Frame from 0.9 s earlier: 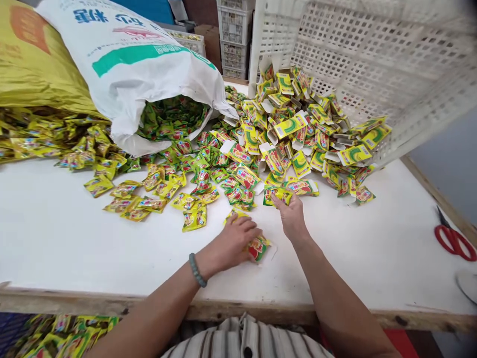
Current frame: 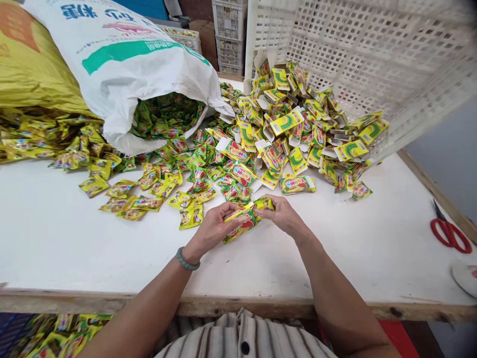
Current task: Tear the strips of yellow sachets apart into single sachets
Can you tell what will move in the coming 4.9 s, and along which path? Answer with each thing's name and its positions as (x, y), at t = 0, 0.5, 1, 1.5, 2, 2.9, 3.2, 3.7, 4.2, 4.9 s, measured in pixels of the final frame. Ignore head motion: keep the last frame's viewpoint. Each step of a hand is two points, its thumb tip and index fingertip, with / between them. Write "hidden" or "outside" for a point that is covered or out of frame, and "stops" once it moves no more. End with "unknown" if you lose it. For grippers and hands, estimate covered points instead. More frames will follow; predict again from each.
small yellow-green carton: (240, 223) (237, 225) (235, 221) (234, 209) (233, 217) (231, 221) (226, 223) (196, 231) hidden hidden
bunch of yellow and green sachets: (262, 206) (258, 206) (248, 202) hidden hidden hidden hidden hidden hidden hidden
yellow sachet: hidden hidden hidden hidden hidden hidden hidden (230, 219) (228, 221) (255, 204)
left hand: (248, 218)/(242, 214) (247, 216)/(245, 207) (242, 207)/(243, 204) (237, 199)/(233, 191) (240, 205)/(236, 197) (236, 205)/(229, 198) (233, 205)/(229, 198) (207, 217)/(206, 211) (136, 238)/(124, 244) unknown
right hand: (254, 211)/(253, 206) (252, 208)/(251, 205) (251, 204)/(254, 191) (249, 202)/(252, 190) (243, 207)/(242, 196) (246, 207)/(237, 205) (240, 214)/(232, 205) (235, 215)/(228, 207) (237, 223)/(226, 213) (251, 202)/(255, 201)

